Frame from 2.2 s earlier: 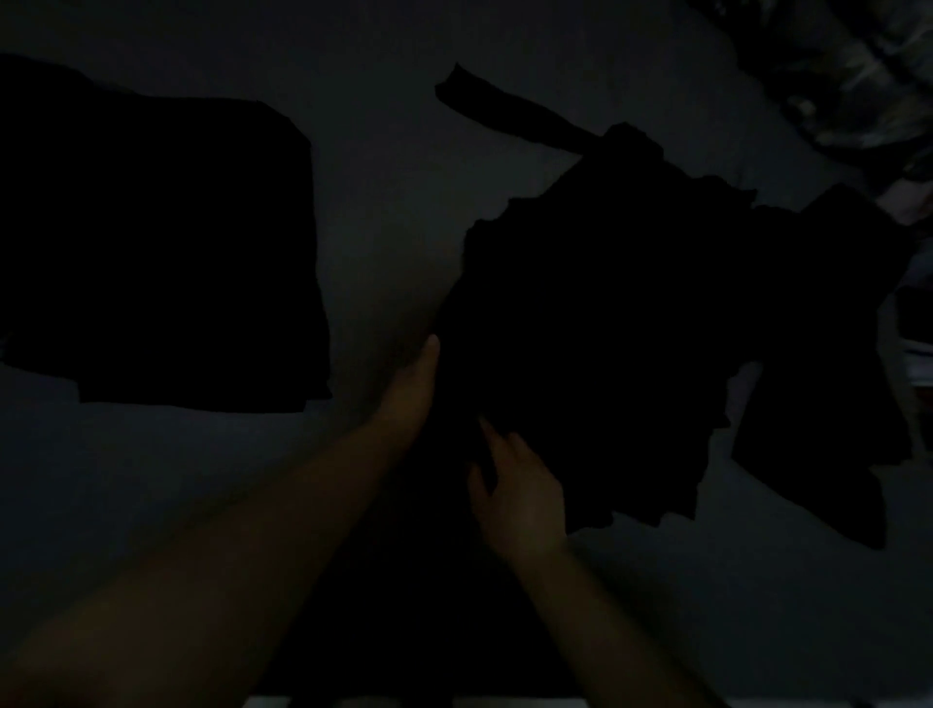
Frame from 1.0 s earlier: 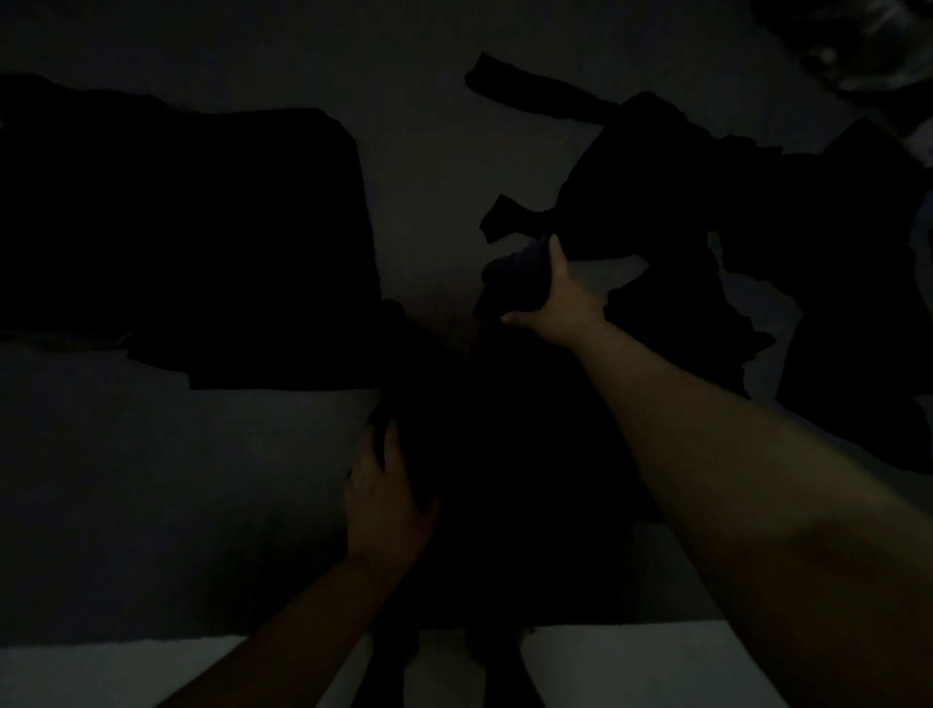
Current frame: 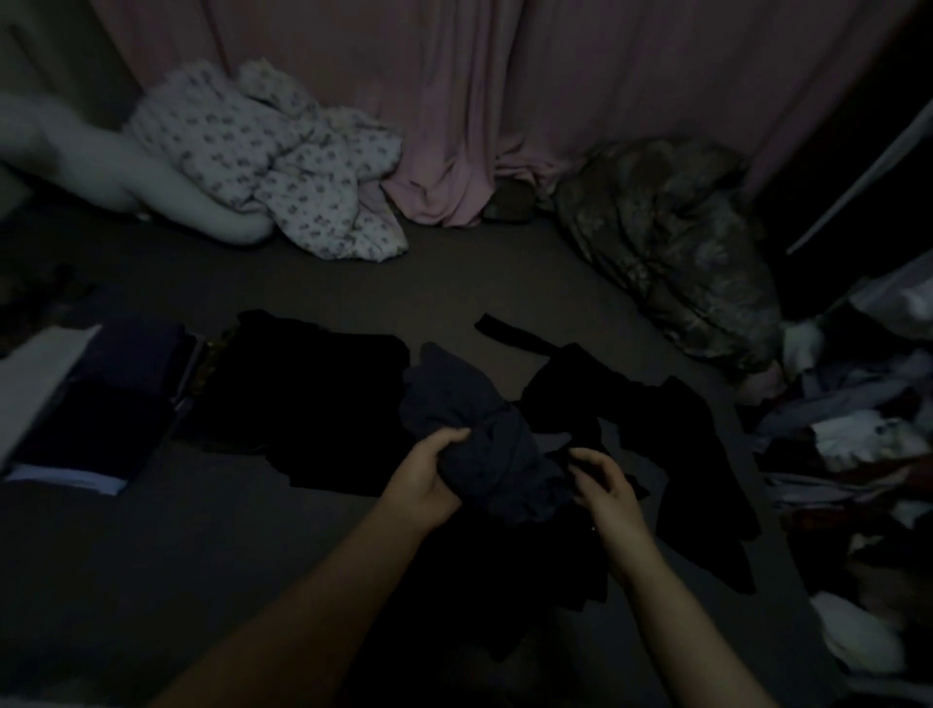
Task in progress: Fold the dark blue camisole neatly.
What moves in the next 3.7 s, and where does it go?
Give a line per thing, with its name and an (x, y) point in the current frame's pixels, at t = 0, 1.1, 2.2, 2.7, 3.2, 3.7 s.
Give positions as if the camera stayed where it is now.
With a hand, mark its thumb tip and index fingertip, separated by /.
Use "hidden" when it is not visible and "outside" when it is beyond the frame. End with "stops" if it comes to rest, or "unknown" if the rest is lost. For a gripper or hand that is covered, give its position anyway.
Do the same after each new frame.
dark blue camisole: (488, 445) (527, 428) (427, 452) (362, 487) (352, 486) (536, 556)
left hand: (476, 429)/(493, 417) (503, 461)/(469, 381) (266, 360)/(277, 353) (231, 372)/(246, 375) (175, 445)/(192, 447) (456, 412)/(460, 423)
right hand: (563, 467)/(562, 451) (560, 378)/(527, 396) (602, 383)/(608, 417) (472, 430)/(501, 396) (520, 415)/(523, 396) (803, 493)/(796, 496)

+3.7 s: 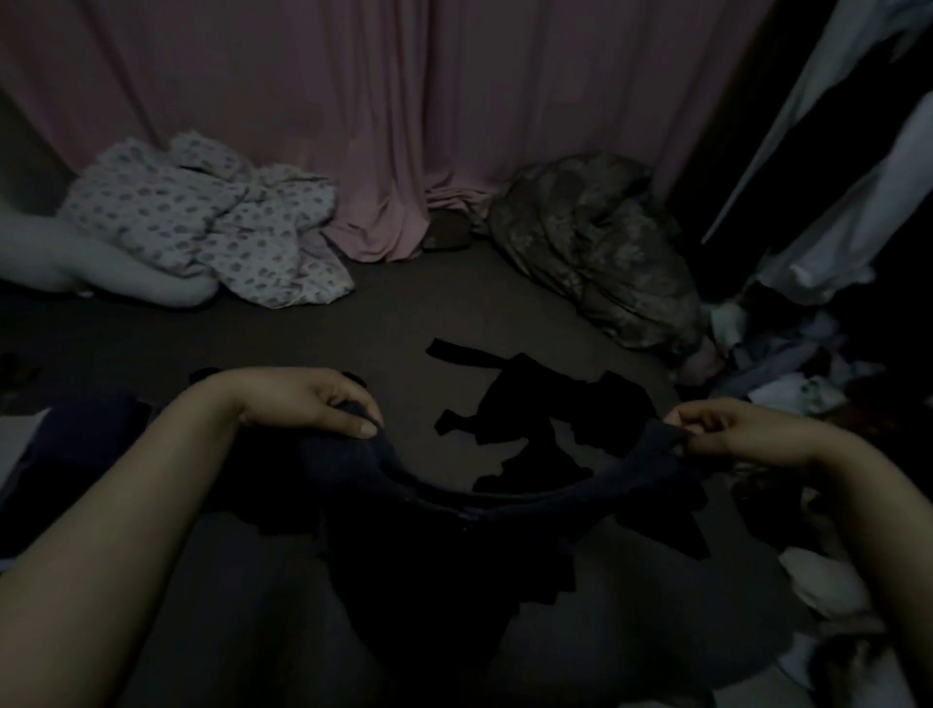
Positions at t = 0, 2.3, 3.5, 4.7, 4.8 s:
dark blue camisole: (459, 547) (536, 536) (523, 504) (630, 398) (644, 384)
left hand: (373, 434)/(382, 443) (460, 610)/(465, 622) (480, 563)/(490, 556) (576, 345)/(590, 349) (584, 326)/(594, 329)
right hand: (677, 455)/(669, 458) (644, 571)/(647, 578) (512, 548)/(499, 530) (657, 378)/(671, 366) (696, 365)/(691, 349)

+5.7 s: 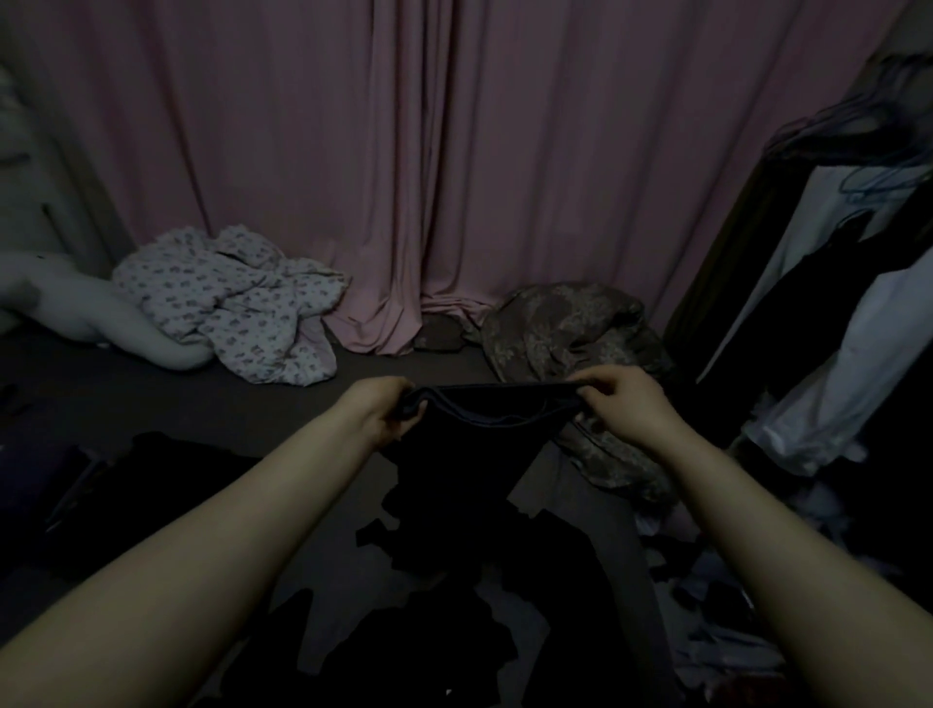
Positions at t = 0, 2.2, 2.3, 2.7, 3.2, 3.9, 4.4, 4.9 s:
dark blue camisole: (474, 445) hidden outside (405, 651) (400, 635) (398, 648) (390, 642) (415, 687)

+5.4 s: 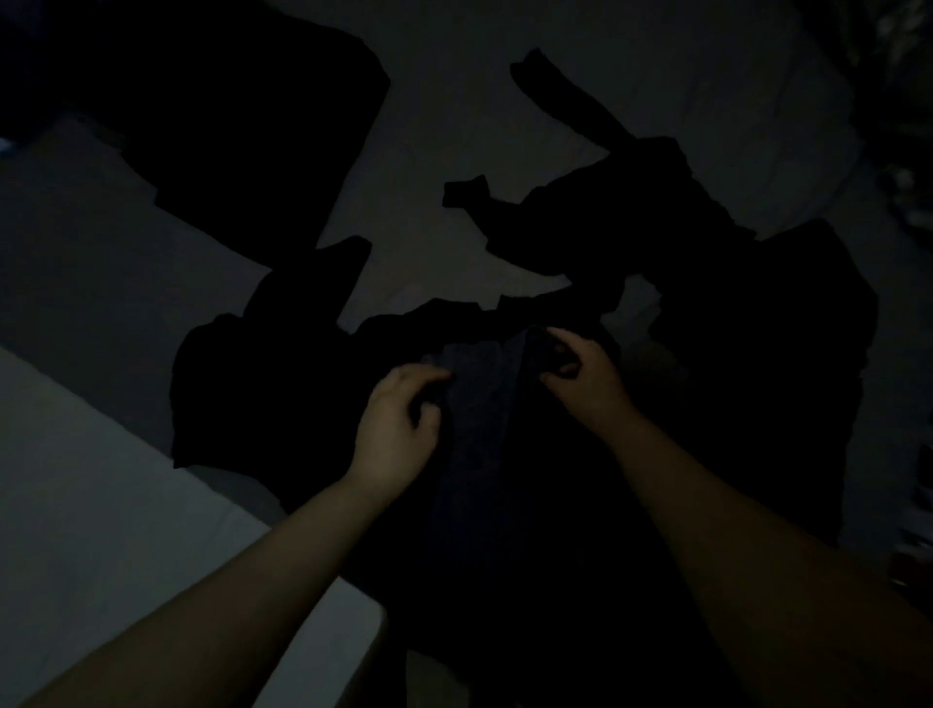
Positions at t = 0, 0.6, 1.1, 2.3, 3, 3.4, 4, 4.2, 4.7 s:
dark blue camisole: (493, 460) (509, 412) (500, 418) (487, 504) (491, 559) (492, 571) (426, 482) (319, 403) (22, 217)
left hand: (427, 401)/(445, 371) (494, 290)/(494, 297) (507, 346)/(483, 309) (463, 430)/(449, 385) (441, 582)/(452, 551) (451, 572)/(397, 534) (294, 460)/(305, 462) (93, 456)/(103, 412) outside
right hand: (540, 377)/(549, 328) (583, 295)/(589, 280) (564, 308)/(559, 319) (541, 443)/(554, 408) (547, 624)/(530, 600) (534, 579)/(577, 546) (407, 518)/(469, 438) (199, 414)/(291, 325) outside

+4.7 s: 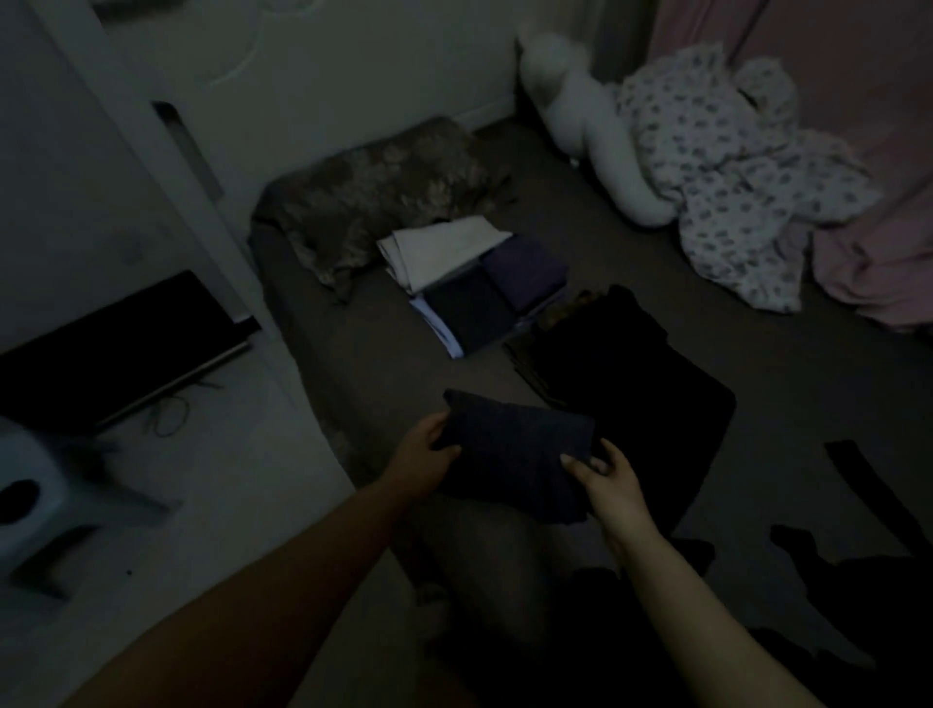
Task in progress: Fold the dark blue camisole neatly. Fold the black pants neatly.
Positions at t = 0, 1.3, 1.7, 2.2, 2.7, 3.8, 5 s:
dark blue camisole: (518, 455) (473, 335) (465, 319) (465, 319) hidden hidden hidden
black pants: (656, 642) (656, 642) (656, 642) (664, 657) (672, 674) outside outside
left hand: (458, 446)/(453, 416) (464, 302)/(482, 291) (498, 356)/(512, 349) unknown
right hand: (564, 454)/(598, 436) (459, 323)/(484, 309) (511, 423)/(538, 426) unknown

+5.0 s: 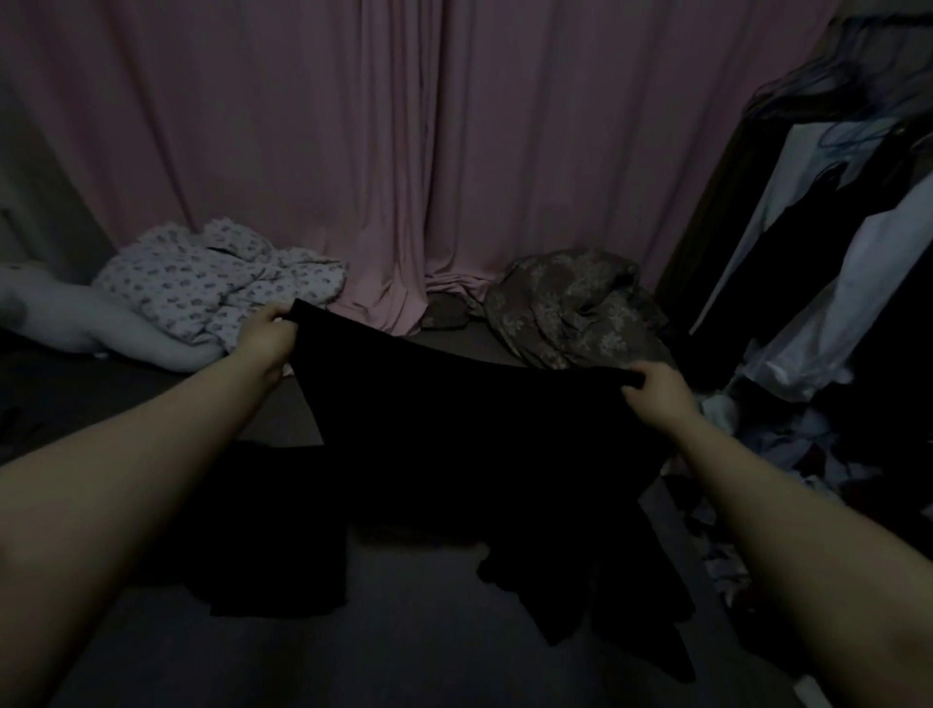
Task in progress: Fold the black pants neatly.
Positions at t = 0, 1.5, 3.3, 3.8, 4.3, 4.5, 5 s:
black pants: (474, 438) (439, 556) hidden (422, 690) outside outside outside
left hand: (293, 327)/(310, 317) (275, 503)/(286, 515) unknown
right hand: (624, 390)/(617, 375) (596, 538)/(603, 532) unknown

